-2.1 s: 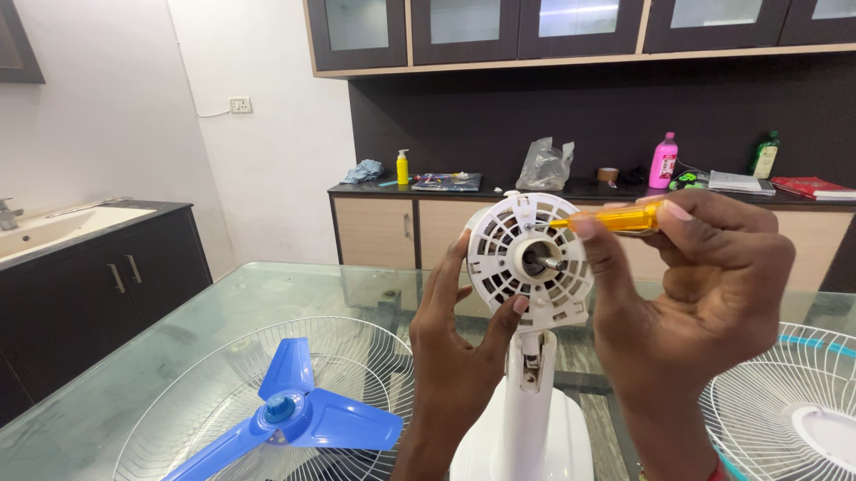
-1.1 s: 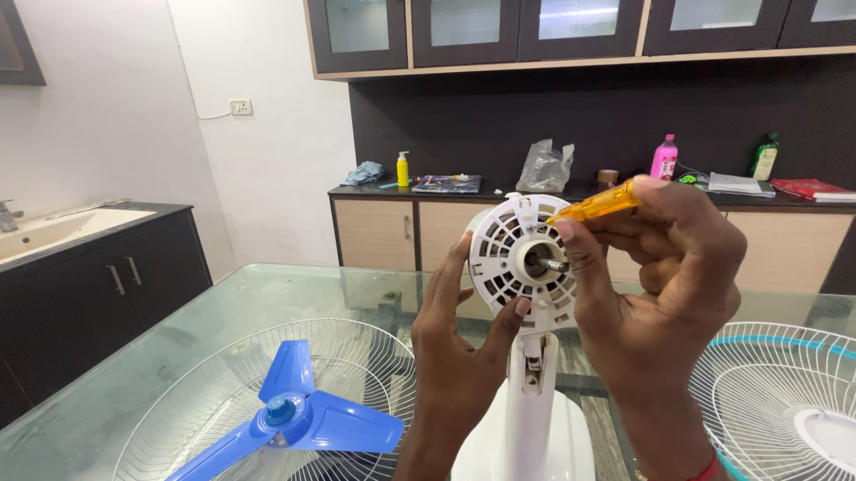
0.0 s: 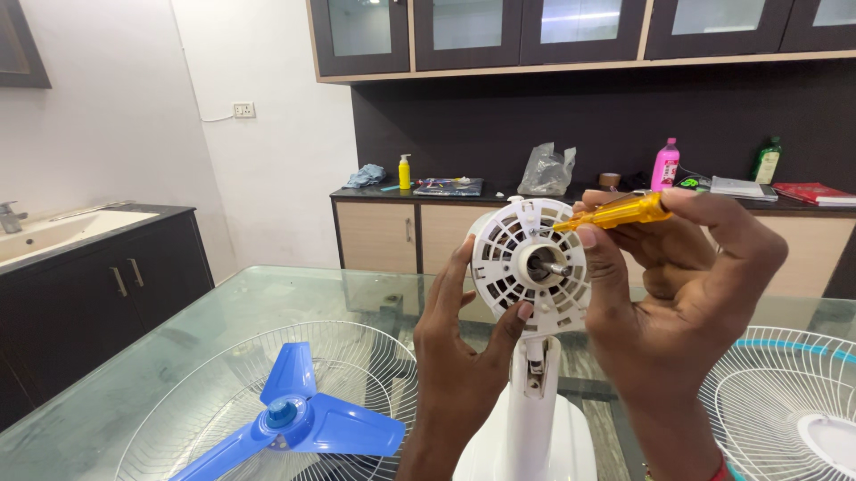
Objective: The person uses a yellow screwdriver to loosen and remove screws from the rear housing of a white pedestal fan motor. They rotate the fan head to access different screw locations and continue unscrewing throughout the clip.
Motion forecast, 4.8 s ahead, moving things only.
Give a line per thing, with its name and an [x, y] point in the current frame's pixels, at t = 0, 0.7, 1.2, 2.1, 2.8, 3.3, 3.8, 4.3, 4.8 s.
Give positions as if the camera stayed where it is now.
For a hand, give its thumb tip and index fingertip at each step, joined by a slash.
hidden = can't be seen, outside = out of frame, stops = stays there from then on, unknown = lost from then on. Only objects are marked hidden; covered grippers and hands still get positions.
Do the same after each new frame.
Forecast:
yellow screwdriver: [611, 215] [603, 211] [594, 213] [600, 214] [617, 222] [606, 218] [600, 224] [600, 236] [603, 243]
right hand: [588, 225]/[676, 200] [579, 231]/[661, 194] [578, 234]/[667, 208] [575, 232]/[660, 211] [584, 224]/[685, 216] [576, 233]/[677, 215] [573, 237]/[660, 221] [576, 242]/[667, 238] [573, 245]/[665, 254]

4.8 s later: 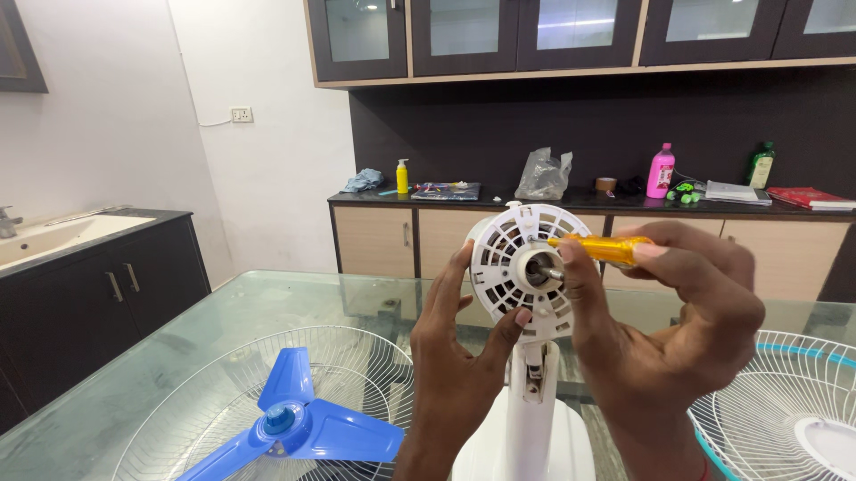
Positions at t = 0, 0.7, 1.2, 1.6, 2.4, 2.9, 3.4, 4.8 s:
left hand: [528, 313]/[471, 243] [524, 305]/[500, 236] [522, 318]/[520, 245] stops
right hand: [569, 250]/[659, 259] [580, 252]/[658, 234] [595, 246]/[656, 217] [574, 261]/[629, 223] [576, 253]/[625, 204] [572, 261]/[615, 227] [589, 253]/[630, 218] [577, 265]/[620, 221]

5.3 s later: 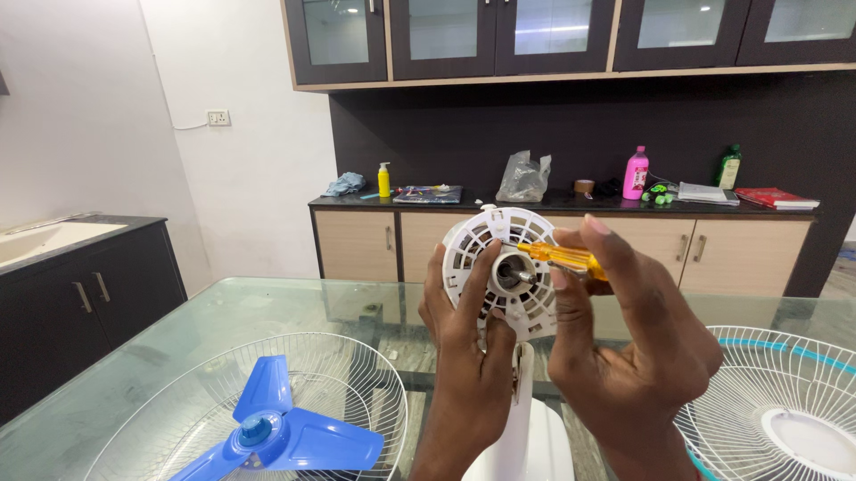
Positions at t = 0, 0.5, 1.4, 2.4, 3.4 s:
yellow screwdriver: [560, 257] [559, 254] [555, 260] [548, 260] [549, 274]
right hand: [553, 264]/[590, 219] [556, 261]/[592, 218] [548, 277]/[589, 233] [549, 271]/[572, 225] [539, 284]/[568, 251]

